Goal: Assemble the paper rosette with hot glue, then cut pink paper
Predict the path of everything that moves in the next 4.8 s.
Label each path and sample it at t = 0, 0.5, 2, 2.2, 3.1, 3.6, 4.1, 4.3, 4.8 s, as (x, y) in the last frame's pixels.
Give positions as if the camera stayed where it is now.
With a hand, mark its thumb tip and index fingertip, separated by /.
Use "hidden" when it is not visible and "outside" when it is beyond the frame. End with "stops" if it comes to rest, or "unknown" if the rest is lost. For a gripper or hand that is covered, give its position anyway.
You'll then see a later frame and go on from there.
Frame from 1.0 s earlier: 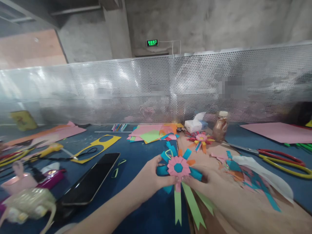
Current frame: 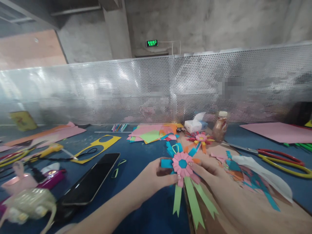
pink and blue paper rosette with green tails: (183, 164) (186, 160) (186, 164) (185, 164) (168, 178) stops
yellow hot glue gun: (53, 150) (53, 150) (53, 150) (53, 150) (53, 150) (53, 150) (90, 127) (107, 117) (164, 115)
left hand: (181, 177)/(179, 165) (176, 168)/(179, 165) (164, 150)/(184, 160) (150, 140)/(165, 145) (107, 137)/(104, 135) (92, 144)/(89, 146) (97, 120)/(97, 121) (104, 101)/(105, 101) (167, 81)/(170, 83)
right hand: (190, 160)/(189, 172) (193, 160)/(192, 166) (194, 163)/(196, 174) (194, 160)/(193, 176) (191, 181)/(182, 162) unknown

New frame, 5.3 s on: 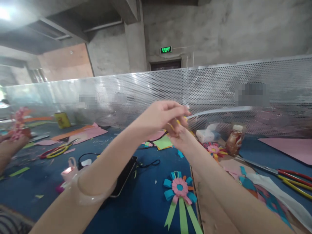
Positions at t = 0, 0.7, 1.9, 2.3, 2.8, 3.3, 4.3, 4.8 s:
yellow hot glue gun: (175, 124) (192, 106) (186, 129) (189, 133) stops
small light green paper loop: (135, 174) hidden (146, 139) (158, 127) stops
left hand: (188, 109)/(187, 114) (131, 176)/(133, 172) (146, 141)/(145, 141) (155, 126)/(156, 126) (156, 127)/(156, 128) stops

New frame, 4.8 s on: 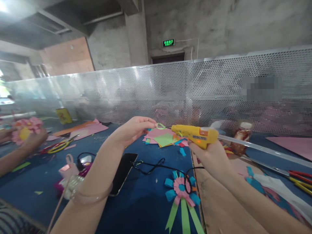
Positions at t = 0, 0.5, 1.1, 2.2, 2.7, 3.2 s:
yellow hot glue gun: (196, 134) (198, 134) (200, 135) (156, 126) (120, 129) (90, 132)
small light green paper loop: (160, 126) (160, 125) (161, 126) (120, 99) (120, 93) (143, 108)
left hand: (158, 125)/(158, 126) (156, 124)/(157, 125) (157, 125)/(158, 125) (116, 101)/(113, 101) (114, 94)/(112, 96) (140, 108)/(141, 110)
right hand: (190, 141)/(185, 136) (189, 140)/(185, 136) (189, 140)/(185, 135) (163, 131)/(163, 133) unknown

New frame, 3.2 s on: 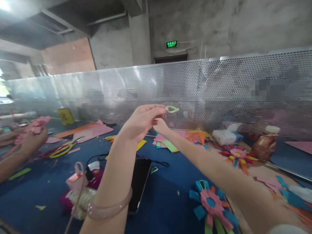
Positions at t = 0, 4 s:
pink and blue paper rosette with green tails: (211, 203) (223, 232)
small light green paper loop: (172, 109) (207, 206)
left hand: (169, 110)/(169, 112) (207, 203)/(207, 209)
right hand: (155, 123)/(155, 125) (230, 233)/(218, 218)

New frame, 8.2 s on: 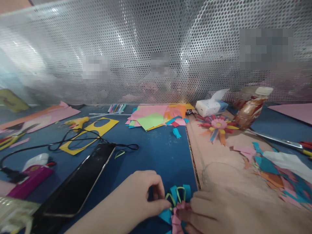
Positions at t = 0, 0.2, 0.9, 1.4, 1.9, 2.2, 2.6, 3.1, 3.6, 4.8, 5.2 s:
left hand: (169, 203)/(164, 203) (167, 201)/(163, 203) (164, 198)/(160, 202) (164, 198)/(160, 203) (169, 193)/(160, 200) (169, 194)/(161, 201) (170, 192)/(161, 202) (171, 194)/(162, 201) (169, 197)/(162, 203) stops
right hand: (191, 220)/(191, 221) (188, 226)/(190, 223) (190, 228)/(192, 225) (189, 230)/(191, 225) (188, 227)/(191, 224) (189, 233)/(186, 227) (186, 227)/(188, 224) (190, 226)/(189, 227) (188, 228)/(188, 227) (189, 225)/(190, 221) (193, 220)/(187, 219)

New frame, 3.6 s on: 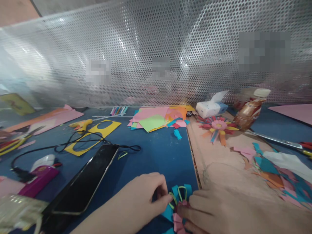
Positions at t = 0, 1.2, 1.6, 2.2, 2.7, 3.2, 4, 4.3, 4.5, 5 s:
pink and blue paper rosette with green tails: (182, 213) (183, 213) (184, 216) (189, 223) stops
left hand: (170, 196)/(164, 201) (172, 195)/(165, 201) (171, 196)/(165, 202) (170, 190)/(165, 194) (157, 217)/(175, 231) (154, 214)/(164, 230) outside outside outside (162, 201)/(174, 210)
right hand: (189, 225)/(189, 224) (190, 222)/(191, 218) (193, 217)/(188, 216) (204, 213)/(186, 207) (204, 205)/(202, 220) (202, 203)/(215, 222) outside outside outside (197, 225)/outside

